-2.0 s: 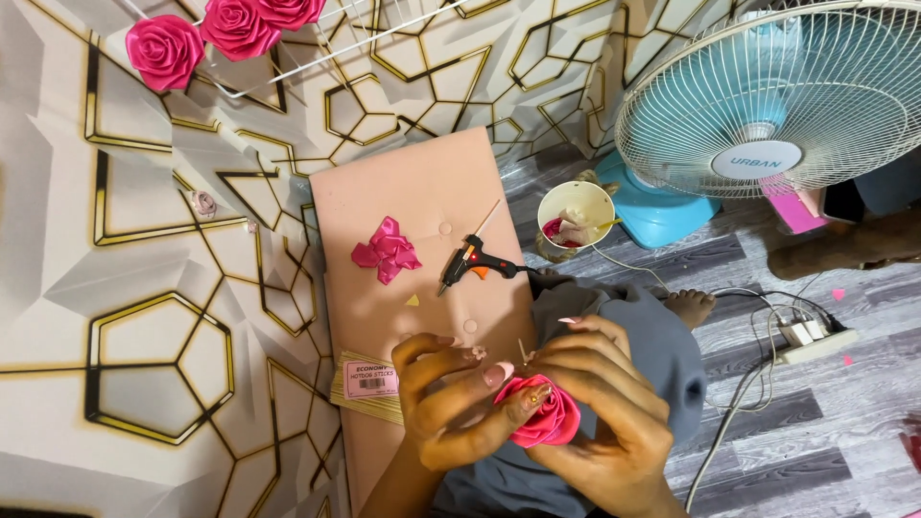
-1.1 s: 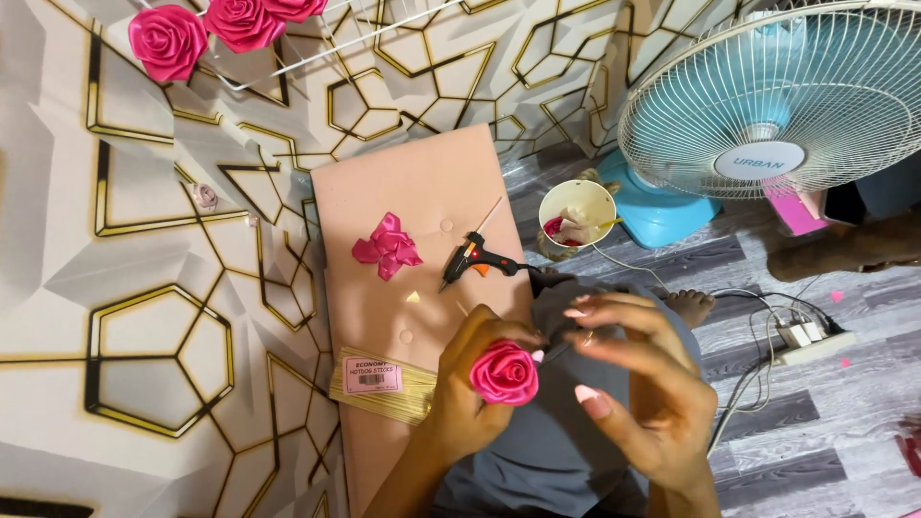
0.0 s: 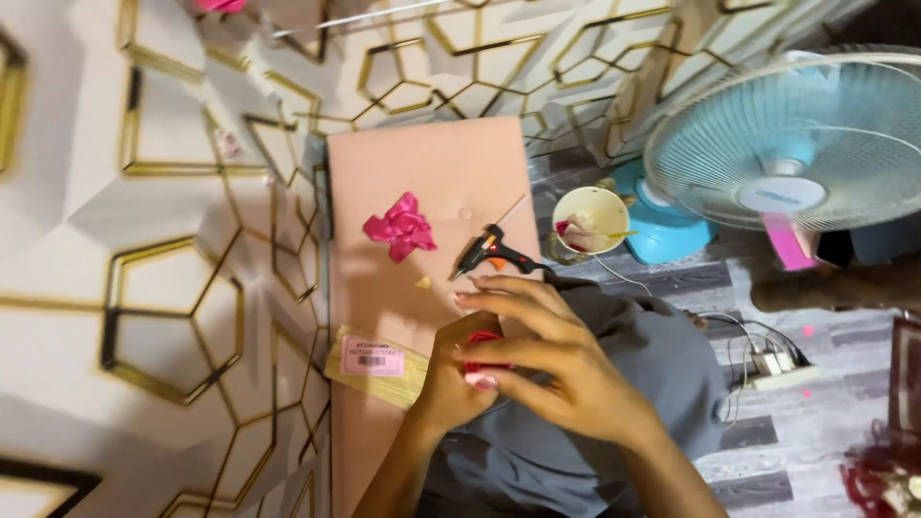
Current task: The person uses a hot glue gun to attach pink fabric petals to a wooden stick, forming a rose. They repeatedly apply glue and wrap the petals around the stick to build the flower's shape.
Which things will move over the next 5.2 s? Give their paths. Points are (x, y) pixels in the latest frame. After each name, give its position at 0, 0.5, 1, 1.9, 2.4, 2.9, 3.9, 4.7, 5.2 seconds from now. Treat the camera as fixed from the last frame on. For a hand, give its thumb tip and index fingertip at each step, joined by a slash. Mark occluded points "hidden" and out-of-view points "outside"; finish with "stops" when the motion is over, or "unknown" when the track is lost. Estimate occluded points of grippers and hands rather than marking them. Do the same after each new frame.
pink fabric rose on a wooden stick: (481, 355) (420, 351) (361, 352) (353, 285) (353, 286) (342, 266) (382, 235) (380, 235) (376, 240)
black hot glue gun: (486, 249) (486, 249) (486, 249) (486, 249) (487, 250) (501, 204) (510, 207) (515, 205) (520, 202)
pink fabric petal: hidden hidden (409, 232) (409, 255) (409, 255) (402, 247) (440, 233) (443, 238) (442, 241)
left hand: (504, 347)/(499, 356) (446, 334)/(432, 345) (393, 343)/(391, 335) (396, 276)/(391, 268) (390, 273)/(395, 265) (386, 254)/(389, 254) (425, 232)/(426, 250) (430, 233)/(420, 264) (428, 238)/(425, 256)
right hand: (479, 372)/(452, 348) (426, 279)/(411, 268) (425, 254)/(419, 227) (458, 205)/(462, 199) (493, 278)/(508, 248) (503, 230)/(519, 203) (517, 232)/(536, 202) (525, 228)/(544, 199) (530, 224)/(549, 197)

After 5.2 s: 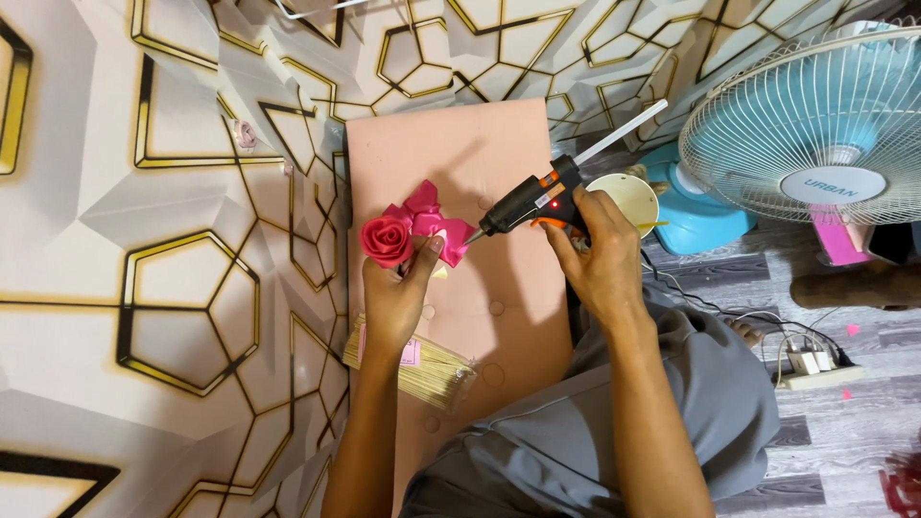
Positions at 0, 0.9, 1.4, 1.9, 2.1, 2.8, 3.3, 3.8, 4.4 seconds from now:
pink fabric rose on a wooden stick: (386, 240) (383, 247) (380, 253) (398, 295) (414, 308) (486, 353) (430, 316) (444, 302) (484, 355)
black hot glue gun: (537, 200) (547, 197) (541, 197) (510, 246) (505, 250) (516, 256) stops
pink fabric petal: (453, 242) (454, 244) (453, 247) (492, 286) (501, 299) (533, 354) (577, 275) (552, 294) (566, 334)
left hand: (439, 238)/(436, 257) (435, 244)/(439, 252) (431, 248)/(435, 252) (463, 296)/(464, 303) (472, 306)/(474, 306) (507, 366)/(499, 346) (450, 322)/(474, 326) (474, 321)/(495, 331) (515, 349)/(517, 346)
right hand: (548, 223)/(568, 195) (556, 220)/(575, 193) (551, 220)/(572, 193) (506, 264)/(528, 246) (508, 271)/(531, 232) (529, 352)/(493, 307) (590, 282)/(598, 233) (567, 299)/(575, 263) (582, 343)/(608, 276)

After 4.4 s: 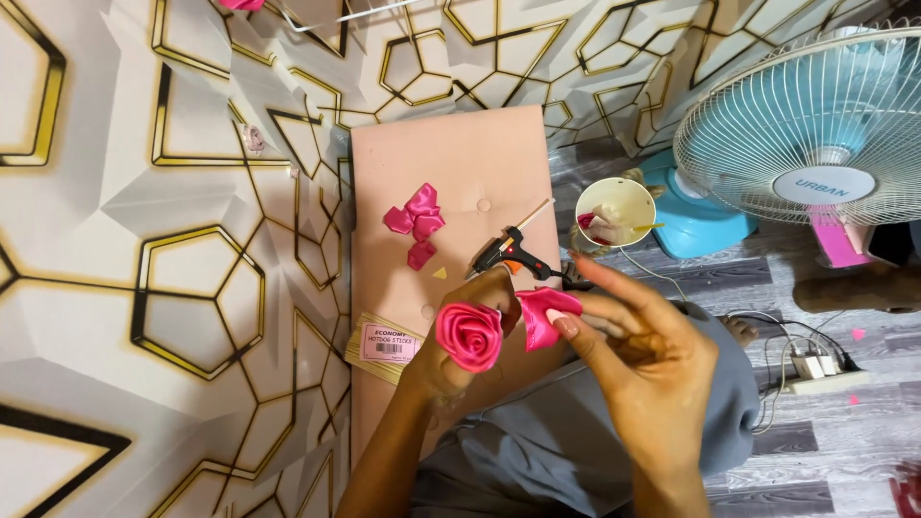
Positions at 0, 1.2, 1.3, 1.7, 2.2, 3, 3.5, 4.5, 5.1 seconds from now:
pink fabric rose on a wooden stick: (469, 335) (471, 244) (467, 247) (528, 310) (564, 401) (585, 426) (589, 438) (566, 459) (565, 441)
pink fabric petal: (545, 315) (615, 288) (616, 298) (613, 380) (598, 464) (584, 474) (590, 479) (597, 448) (595, 410)
left hand: (497, 328)/(502, 328) (479, 276)/(506, 258) (479, 283)/(479, 241) (530, 357)/(556, 363) (572, 459)/(575, 425) (564, 464)/(575, 415) (565, 456)/(577, 414) (578, 434)/(579, 409) (573, 406)/(569, 396)
right hand: (560, 323)/(585, 261) (653, 321)/(651, 282) (641, 335)/(652, 296) (635, 410)/(642, 385) (633, 485)/(612, 465) (603, 489)/(612, 461) (599, 495)/(615, 463) (591, 481)/(589, 472) (617, 433)/(624, 378)

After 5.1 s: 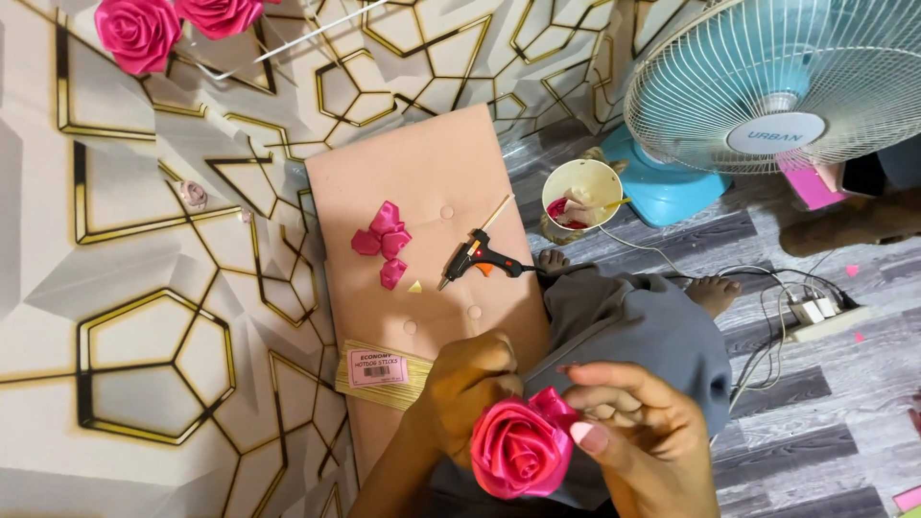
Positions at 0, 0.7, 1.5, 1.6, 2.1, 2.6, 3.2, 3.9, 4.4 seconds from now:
pink fabric rose on a wooden stick: (518, 449) (528, 434) (540, 435) (540, 435) (541, 434) (548, 430) (578, 424) (594, 449) (599, 432)
left hand: (505, 418)/(515, 403) (494, 426)/(512, 396) (504, 431)/(513, 393) (508, 426)/(510, 394) (525, 406)/(516, 388) (505, 437)/(516, 389) (528, 438)/(558, 353) (558, 445)/(584, 439) (560, 458)/(579, 429)
right hand: (576, 430)/(578, 371) (578, 410)/(586, 358) (578, 393)/(600, 363) (577, 394)/(599, 364) (619, 376)/(595, 355) (553, 445)/(634, 375) (562, 421)/(670, 388) (569, 419)/(691, 430) (577, 427)/(706, 437)

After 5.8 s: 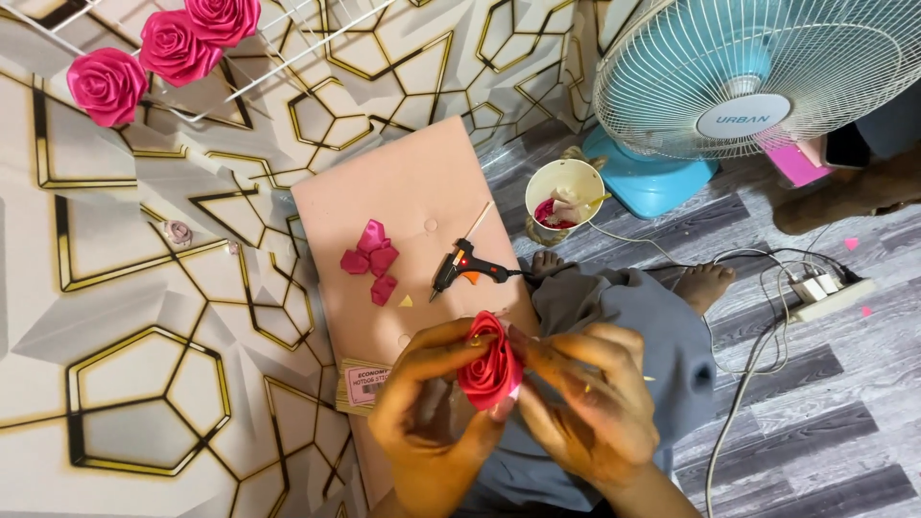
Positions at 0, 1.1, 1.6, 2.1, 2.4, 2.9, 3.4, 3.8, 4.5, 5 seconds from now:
pink fabric rose on a wooden stick: (489, 366) (501, 375) (519, 385) (527, 387) (528, 382) (504, 392) (480, 391) (443, 402) (398, 400) (356, 406)
left hand: (508, 399)/(483, 353) (506, 402)/(489, 370) (518, 399)/(503, 381) (528, 391)/(518, 388) (535, 372)/(531, 381) (522, 402)/(509, 328) (491, 386)/(487, 336) (488, 373)/(467, 356) (424, 379)/(411, 365) (386, 392)/(367, 371)
right hand: (514, 381)/(534, 345) (513, 375)/(525, 355) (538, 379)/(532, 369) (534, 372)/(542, 363) (550, 370)/(542, 350) (511, 377)/(523, 369) (481, 387)/(506, 376) (544, 401)/(543, 371) (394, 408)/(356, 372) (414, 279)/(403, 269)

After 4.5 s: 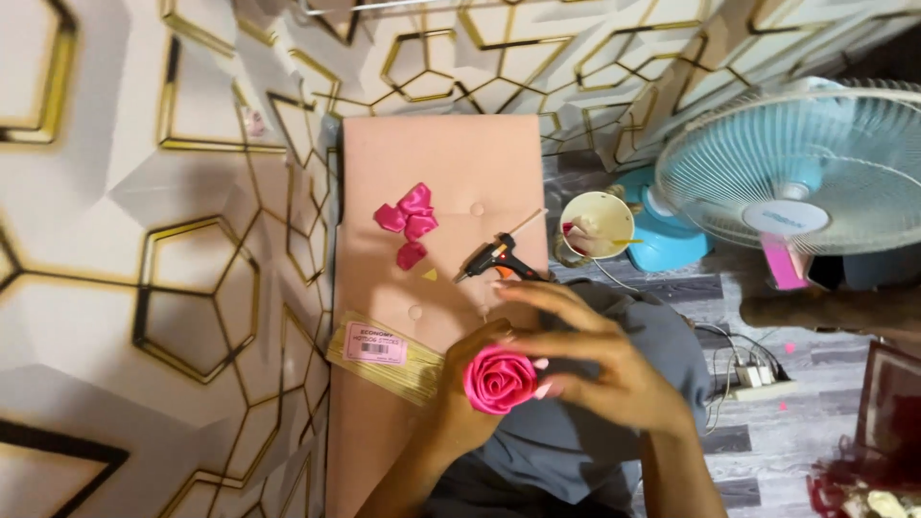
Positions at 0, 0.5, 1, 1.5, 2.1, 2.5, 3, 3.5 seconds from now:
pink fabric rose on a wooden stick: (499, 380) (402, 368) (361, 374) (359, 356) (399, 299) (382, 281) (370, 247) (379, 244)
black hot glue gun: (497, 256) (497, 256) (497, 256) (497, 256) (497, 256) (497, 256) (498, 254) (534, 213)
pink fabric petal: (420, 226) (420, 226) (420, 226) (418, 229) (445, 252) (443, 244) stops
left hand: (529, 367)/(527, 350) (438, 362)/(424, 336) (387, 354)/(360, 330) (388, 325)/(384, 316) (420, 272)/(411, 263) (437, 271)/(417, 269) (423, 249)/(425, 254) (429, 249)/(431, 247)
right hand: (537, 391)/(506, 345) (465, 258)/(456, 244) (411, 262)/(402, 256) (441, 223)/(432, 214) (451, 244)/(447, 241) (528, 252)/(538, 231) (499, 281)/(522, 255) (530, 233)/(554, 226)

